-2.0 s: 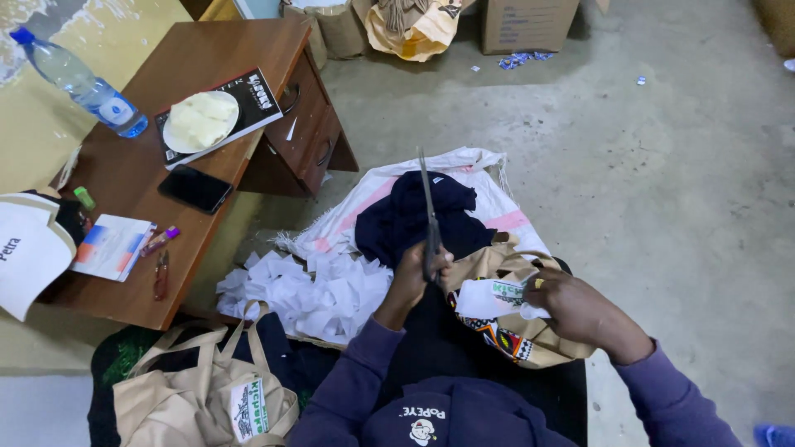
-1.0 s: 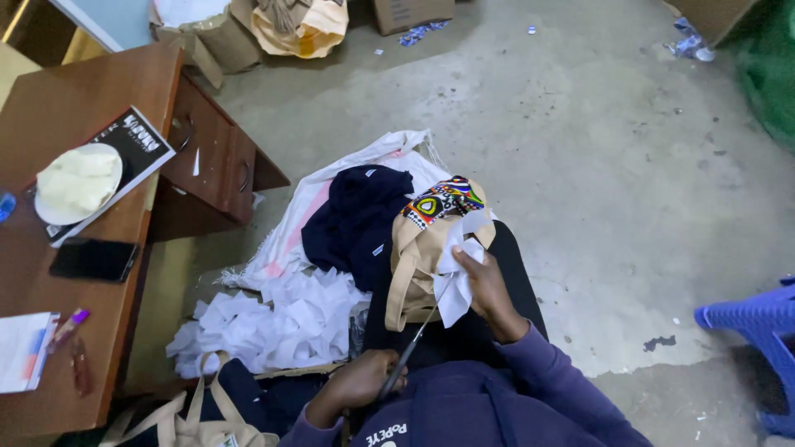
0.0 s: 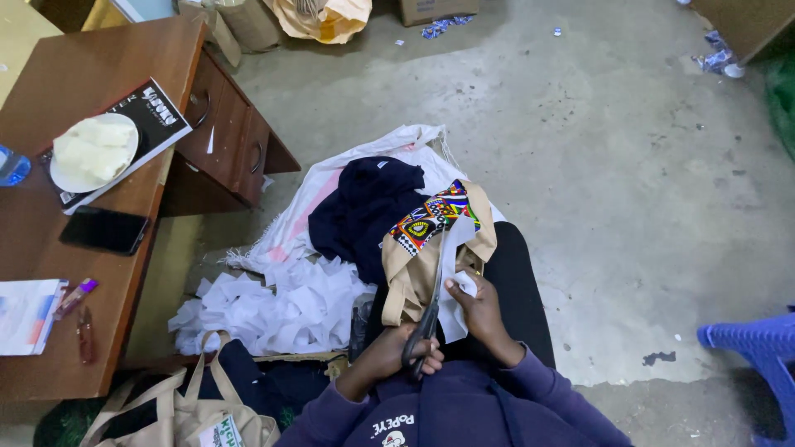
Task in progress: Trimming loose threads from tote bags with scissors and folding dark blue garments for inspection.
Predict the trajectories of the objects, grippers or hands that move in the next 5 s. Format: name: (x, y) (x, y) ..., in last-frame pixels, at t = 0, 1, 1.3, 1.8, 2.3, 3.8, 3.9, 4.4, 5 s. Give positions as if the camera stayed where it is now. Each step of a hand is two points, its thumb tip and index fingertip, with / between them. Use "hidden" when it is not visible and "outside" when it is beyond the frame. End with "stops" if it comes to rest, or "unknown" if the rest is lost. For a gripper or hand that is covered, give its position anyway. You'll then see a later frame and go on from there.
large black-handled scissors: (432, 305) (421, 315) (429, 310) (424, 312) (415, 304) outside outside outside (296, 297)
beige tote bag with colourful patterned panel: (432, 242) (466, 239) (456, 246) (454, 249) (443, 242) (88, 437) (123, 433) outside outside
white backing sheet: (457, 279) (503, 274) (481, 289) (462, 307) (442, 299) (457, 308) (453, 307) (406, 309) hidden
left hand: (437, 346)/(438, 348) (399, 347)/(400, 325) (410, 347)/(413, 331) (406, 355)/(406, 348) (407, 326)/(399, 337) outside outside outside (315, 310)/(309, 311)
right hand: (446, 282)/(447, 277) (499, 259)/(503, 246) (475, 279)/(478, 256) (455, 303)/(455, 296) (436, 304)/(446, 304) (452, 294)/(450, 290) (448, 293)/(447, 287) (397, 291)/(395, 274) (324, 310)/(327, 297)

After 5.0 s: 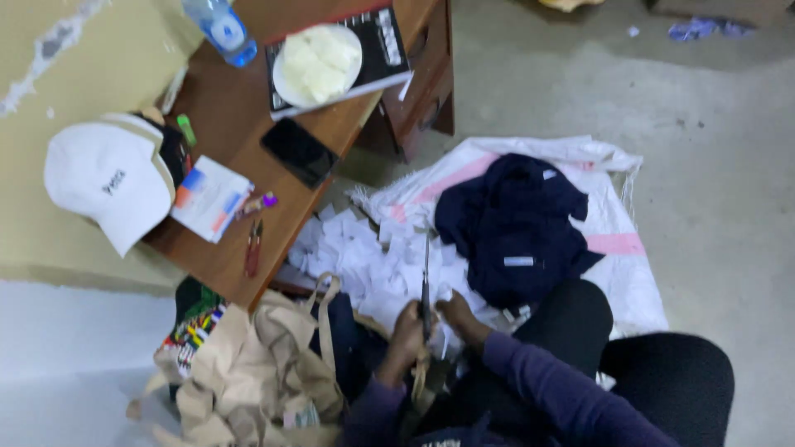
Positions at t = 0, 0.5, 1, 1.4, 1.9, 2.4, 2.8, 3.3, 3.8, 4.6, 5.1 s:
large black-handled scissors: (425, 292) (407, 258) (395, 269) (391, 257) (270, 208) (255, 157) (270, 175) stops
small red thread snips: (252, 248) (252, 248) (252, 248) (252, 248) (252, 248) (252, 248) (247, 251) (504, 239) (556, 286) outside outside
navy garment with white label: (515, 253) (515, 253) (515, 253) (515, 253) (515, 253) (515, 253) (515, 253) (515, 253) (533, 244) (649, 399) (618, 381)
left hand: (437, 316)/(431, 312) (424, 279)/(415, 275) (403, 282)/(388, 278) (393, 273)/(382, 273) (288, 240)/(259, 239) (264, 176)/(262, 177) (251, 257)/(249, 250) (521, 255)/(508, 244) (544, 263)/(536, 258) outside (648, 375)/(665, 339)
right hand: (434, 306)/(439, 292) (432, 263)/(400, 276) (407, 295)/(413, 288) (489, 287)/(486, 283) (506, 298)/(503, 295) (508, 321)/(503, 315) (516, 323)/(511, 316) (586, 280)/(602, 278) (565, 297)/(592, 290) outside outside/(696, 431)

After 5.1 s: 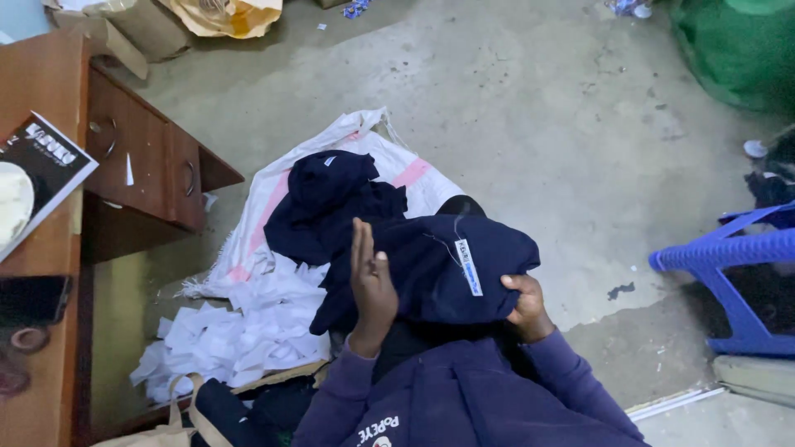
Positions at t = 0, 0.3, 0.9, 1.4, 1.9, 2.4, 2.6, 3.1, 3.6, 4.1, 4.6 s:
small red thread snips: (454, 274) (447, 279) (430, 291) (432, 289) (428, 291) (430, 294) stops
navy garment with white label: (435, 267) (419, 275) stops
left hand: (376, 253)/(365, 223) (439, 293)/(445, 284) (430, 306)/(423, 280) (431, 305)/(424, 280) (427, 308)/(419, 284) (426, 309)/(422, 288) (426, 312)/(422, 290) (426, 310)/(420, 289) (426, 310)/(420, 289) (426, 311)/(419, 288) (435, 312)/(423, 288)
right hand: (503, 282)/(491, 259) (486, 282)/(473, 260) (479, 277)/(462, 273) (477, 299)/(475, 287) (481, 291)/(465, 286) (483, 294)/(464, 283) (485, 293)/(464, 284) (484, 289)/(461, 280) (475, 296)/(455, 271) (474, 300)/(462, 267) (473, 315)/(472, 301)

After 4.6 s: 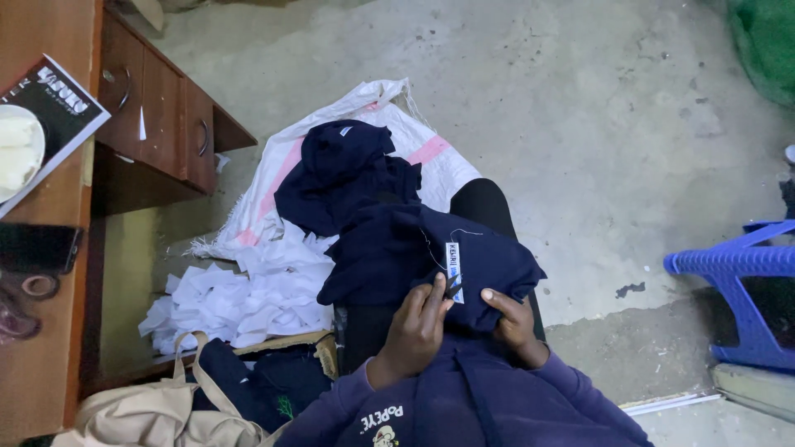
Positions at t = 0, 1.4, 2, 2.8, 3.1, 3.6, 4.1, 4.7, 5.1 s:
left hand: (450, 303)/(440, 277) (452, 299)/(449, 271) (454, 300)/(457, 278) (444, 298)/(446, 279) (445, 299)/(449, 283) (440, 299)/(443, 279) stops
right hand: (486, 307)/(486, 292) (497, 295)/(478, 265) (494, 303)/(485, 264) (494, 310)/(486, 268) (490, 313)/(485, 276) (491, 310)/(479, 292) (491, 313)/(483, 273) stops

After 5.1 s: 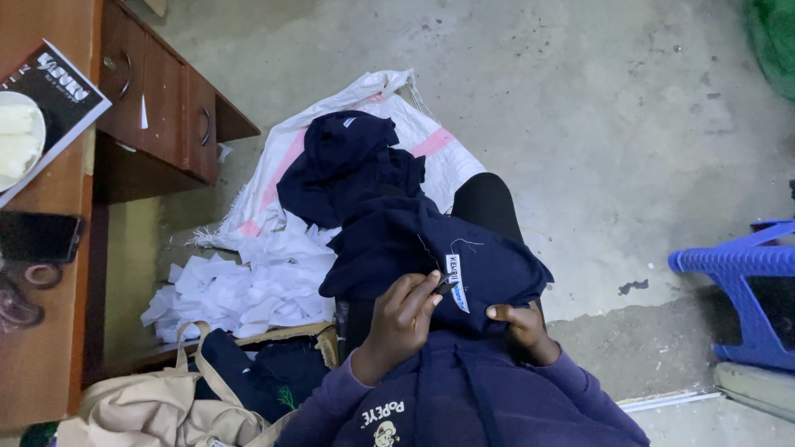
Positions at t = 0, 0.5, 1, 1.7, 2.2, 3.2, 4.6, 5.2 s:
right hand: (490, 309)/(484, 269) (502, 303)/(488, 268) (498, 300)/(478, 268) (499, 303)/(481, 269) (495, 302)/(481, 268) (516, 315)/(502, 286) (519, 352)/(506, 326) (518, 358)/(507, 333)

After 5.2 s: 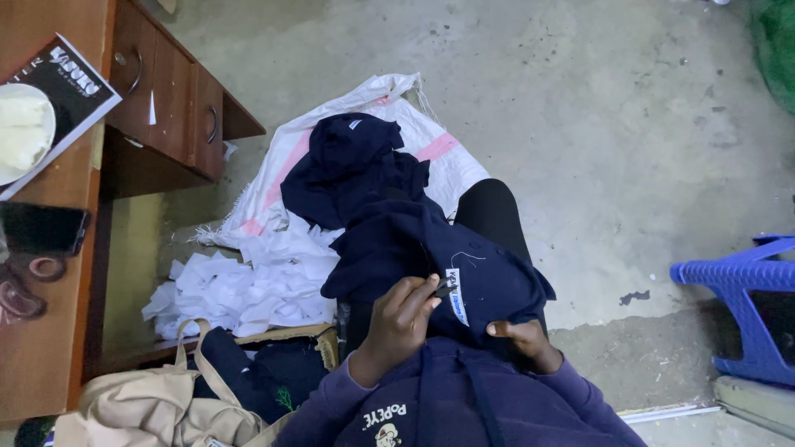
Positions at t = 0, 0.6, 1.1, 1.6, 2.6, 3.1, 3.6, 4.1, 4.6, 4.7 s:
small red thread snips: (443, 288) (440, 287) (407, 291) (419, 277) (427, 281) (432, 283) (444, 296) stops
left hand: (437, 297)/(441, 277) (430, 297)/(434, 279) (444, 305)/(426, 261) (437, 289)/(440, 294) (437, 301)/(437, 304) (439, 299)/(438, 253) (447, 302)/(453, 276) stops
right hand: (520, 369)/(510, 342) (510, 381)/(502, 358) (478, 340)/(474, 322) (486, 336)/(488, 323) (483, 328)/(484, 313) (502, 336)/(499, 315) (513, 346)/(509, 318) (523, 348)/(517, 313) (495, 325)/(490, 284) (494, 322)/(490, 280)

